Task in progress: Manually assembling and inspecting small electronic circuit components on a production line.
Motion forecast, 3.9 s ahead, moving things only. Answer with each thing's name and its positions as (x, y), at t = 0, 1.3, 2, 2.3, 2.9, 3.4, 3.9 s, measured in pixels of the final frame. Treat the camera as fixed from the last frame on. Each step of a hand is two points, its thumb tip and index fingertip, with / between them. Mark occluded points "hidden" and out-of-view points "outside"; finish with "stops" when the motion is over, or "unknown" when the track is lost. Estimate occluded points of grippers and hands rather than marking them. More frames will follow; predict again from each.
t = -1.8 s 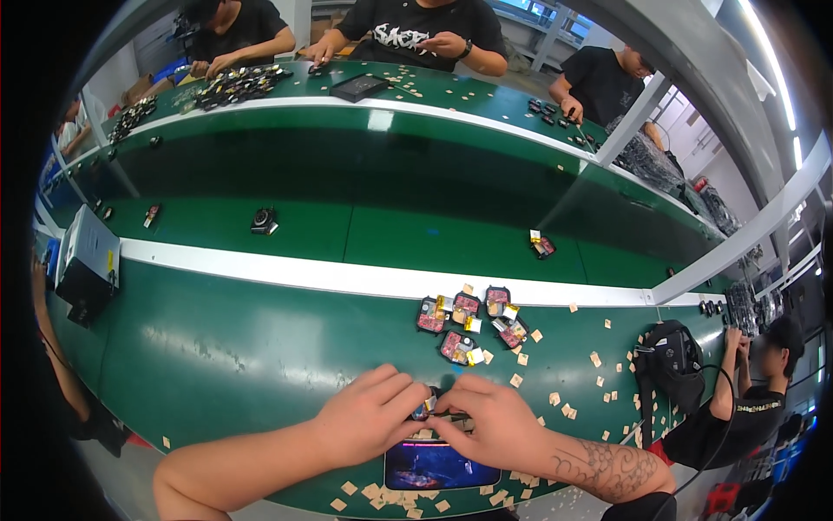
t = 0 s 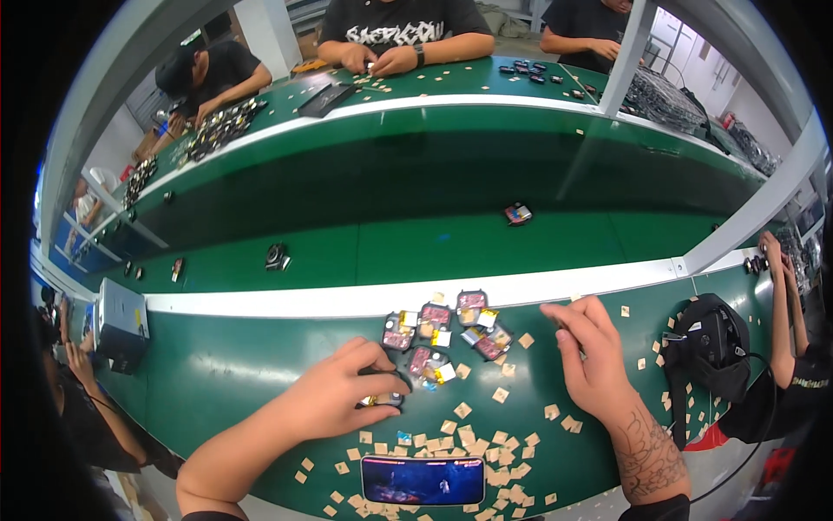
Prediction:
black watch module with red circuit board: (380, 397) (369, 408) (374, 424) (374, 420) (376, 420) (375, 424) (370, 425)
left hand: (395, 411)/(408, 389) (383, 430)/(387, 392) (384, 438)/(390, 407) (384, 442)/(390, 426) (388, 443)/(389, 425) (390, 444)/(384, 418) (391, 442)/(381, 414)

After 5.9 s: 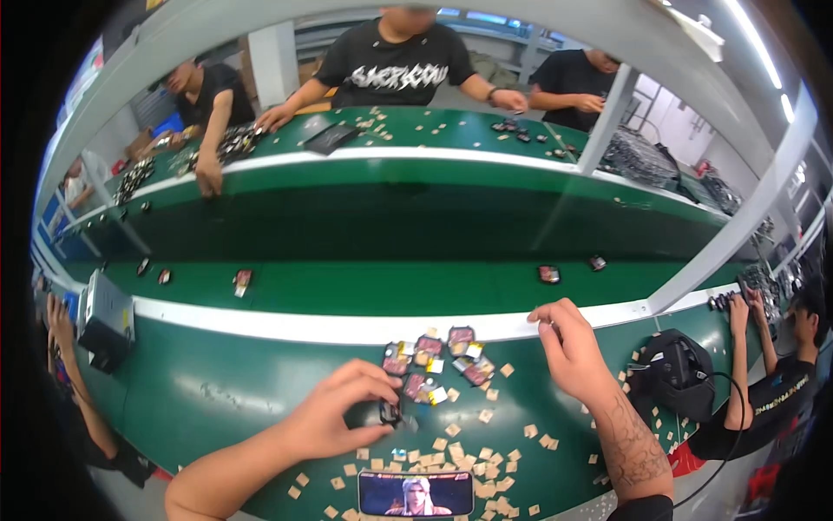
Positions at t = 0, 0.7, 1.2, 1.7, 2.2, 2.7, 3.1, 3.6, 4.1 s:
black watch module with red circuit board: (389, 410) (347, 434) (346, 436) (349, 437) (351, 435) (360, 433) (362, 431) (360, 435) (356, 428)
thin black tweezers: (554, 330) hidden hidden hidden hidden hidden hidden hidden (414, 433)
left hand: (385, 427)/(393, 399) (373, 460)/(386, 408) (371, 460)/(378, 423) (375, 463)/(373, 430) (368, 460)/(364, 426) (364, 460)/(373, 444) (367, 456)/(374, 441) (372, 455)/(371, 436) (369, 457)/(379, 439)
right hand: (540, 327)/(535, 316) (437, 432)/(430, 421) (414, 464)/(386, 450) (409, 459)/(393, 442) (406, 446)/(392, 431) (406, 441)/(392, 426) (414, 442)/(392, 422) (408, 447)/(388, 427) (398, 433)/(387, 418)

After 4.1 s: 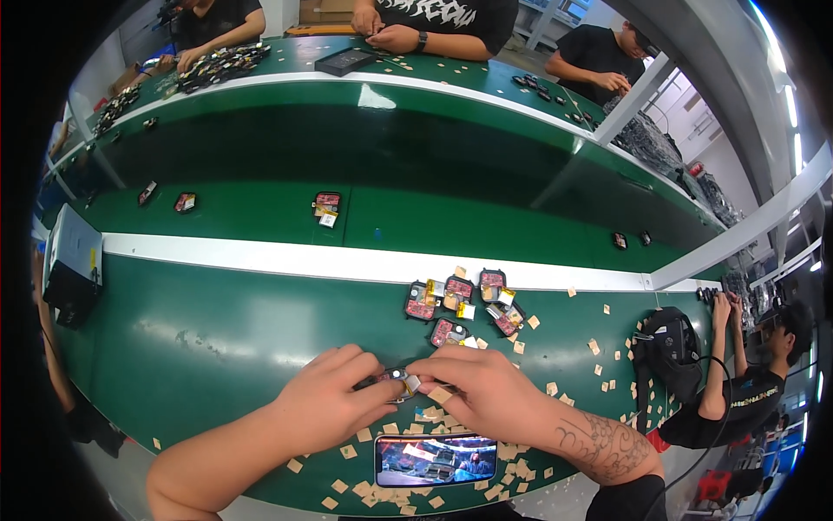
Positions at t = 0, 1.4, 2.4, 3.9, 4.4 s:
black watch module with red circuit board: (397, 383) (392, 393) (508, 306) (591, 230) (591, 230)
black watch module with red circuit board: (327, 206) (327, 206) (327, 206) (421, 396) (412, 396)
thin black tweezers: (444, 387) (427, 383) hidden hidden hidden
left hand: (384, 414)/(399, 394) (391, 409)/(394, 382) (483, 316)/(485, 302) (412, 419)/(425, 375) (407, 418)/(415, 384)
right hand: (427, 386)/(413, 370) (412, 387)/(407, 373) (499, 308)/(504, 299) (471, 421)/(448, 404) (464, 414)/(443, 397)

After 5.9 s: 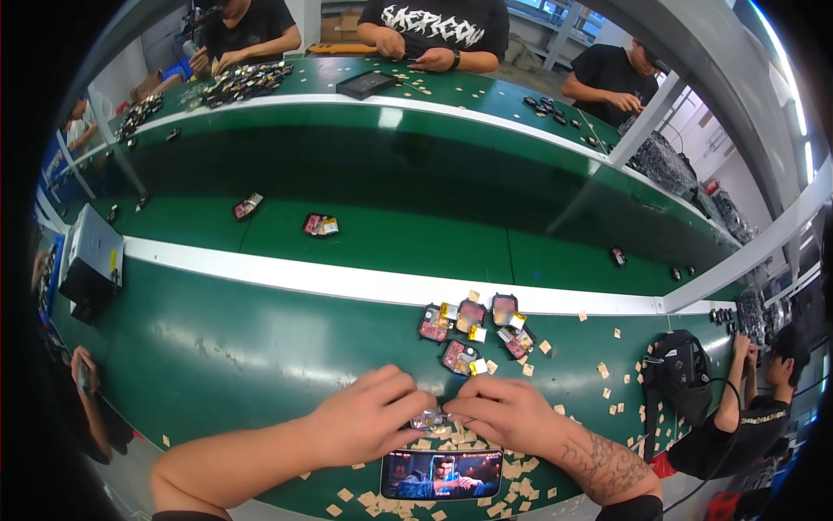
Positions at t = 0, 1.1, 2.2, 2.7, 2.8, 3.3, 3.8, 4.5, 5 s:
black watch module with red circuit board: (427, 419) (468, 403) (497, 314) (483, 224) stops
black watch module with red circuit board: (320, 225) (320, 225) (320, 225) (320, 225) (361, 231) (387, 283) (437, 401) stops
thin black tweezers: (456, 419) (474, 407) (549, 353) hidden hidden hidden (467, 411) (464, 403) (483, 409)
left hand: (419, 437)/(429, 406) (438, 429)/(444, 408) (463, 303)/(465, 290) (392, 252)/(406, 205) (380, 259)/(396, 215) (408, 309)/(428, 249) (427, 429)/(454, 367) (432, 427)/(450, 377) (429, 421)/(445, 370)
right hand: (459, 421)/(447, 405) (461, 414)/(457, 394) (535, 368)/(534, 355) (679, 454)/(677, 453) (653, 458)/(654, 462) unknown

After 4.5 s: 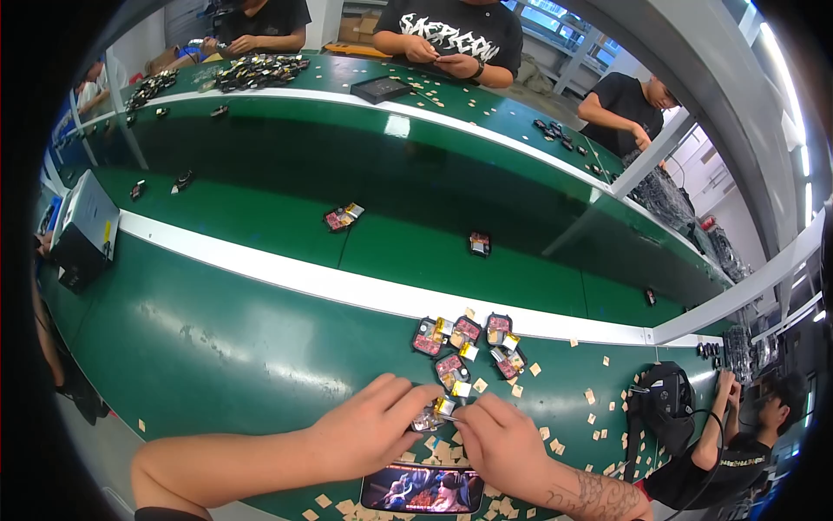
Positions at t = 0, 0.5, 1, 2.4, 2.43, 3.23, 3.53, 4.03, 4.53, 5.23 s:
black watch module with red circuit board: (429, 415) (429, 410) (425, 416) (436, 416) (437, 421) (502, 262) stops
black watch module with red circuit board: (342, 218) (342, 218) (342, 218) (342, 218) (342, 218) (408, 230) (427, 263) (442, 419) (430, 415) (432, 418)
thin black tweezers: (450, 418) (469, 426) (465, 420) (453, 415) (454, 416) (552, 359) (542, 359) (511, 394) (474, 431) (474, 432)
left hand: (417, 439)/(440, 391) (414, 434)/(435, 384) (404, 441)/(427, 425) (412, 434)/(428, 411) (415, 432)/(429, 412) (405, 249)/(416, 205) (419, 284)/(434, 233) (414, 448)/(448, 398) (417, 448)/(448, 403) (417, 447)/(443, 406)
right hand: (463, 429)/(458, 418) (467, 434)/(466, 417) (455, 424)/(445, 410) (436, 420)/(438, 397) (434, 420)/(438, 398) (539, 347)/(537, 349) (541, 357)/(534, 345) (477, 451)/(459, 431) (468, 436)/(456, 419) (481, 450)/(457, 425)

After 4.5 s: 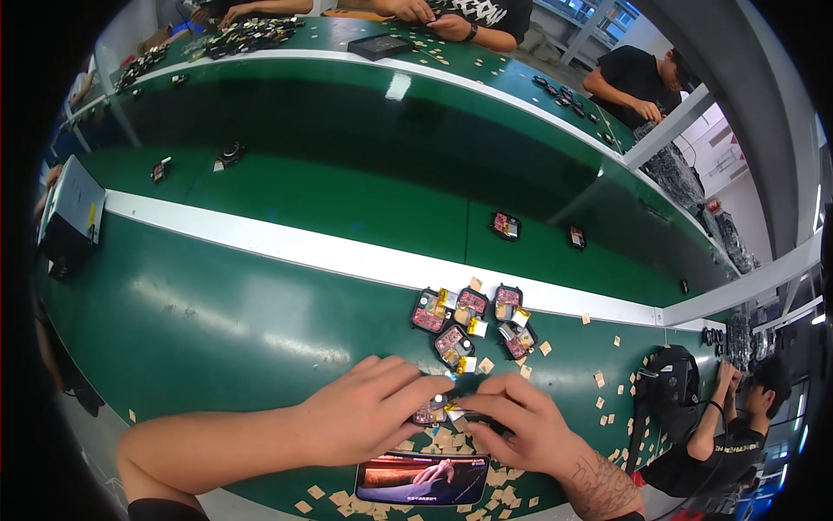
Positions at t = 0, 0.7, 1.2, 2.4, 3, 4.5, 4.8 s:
black watch module with red circuit board: (432, 409) (433, 410) (432, 410) (438, 420) (434, 422) (453, 209) (453, 209)
black watch module with red circuit board: (429, 310) (429, 310) (429, 310) (429, 310) (429, 310) (434, 420) (445, 412)
thin black tweezers: (479, 417) (479, 418) (480, 419) (469, 421) (463, 412) hidden (478, 416)
left hand: (417, 434)/(452, 386) (417, 433)/(446, 390) (419, 432)/(443, 390) (415, 432)/(437, 409) (414, 430)/(436, 399) (419, 437)/(468, 395) (425, 435)/(453, 396)
right hand: (472, 422)/(460, 404) (486, 438)/(460, 410) (472, 425)/(464, 403) (451, 423)/(445, 398) (438, 410)/(445, 400) (472, 448)/(445, 428) (482, 440)/(457, 420)

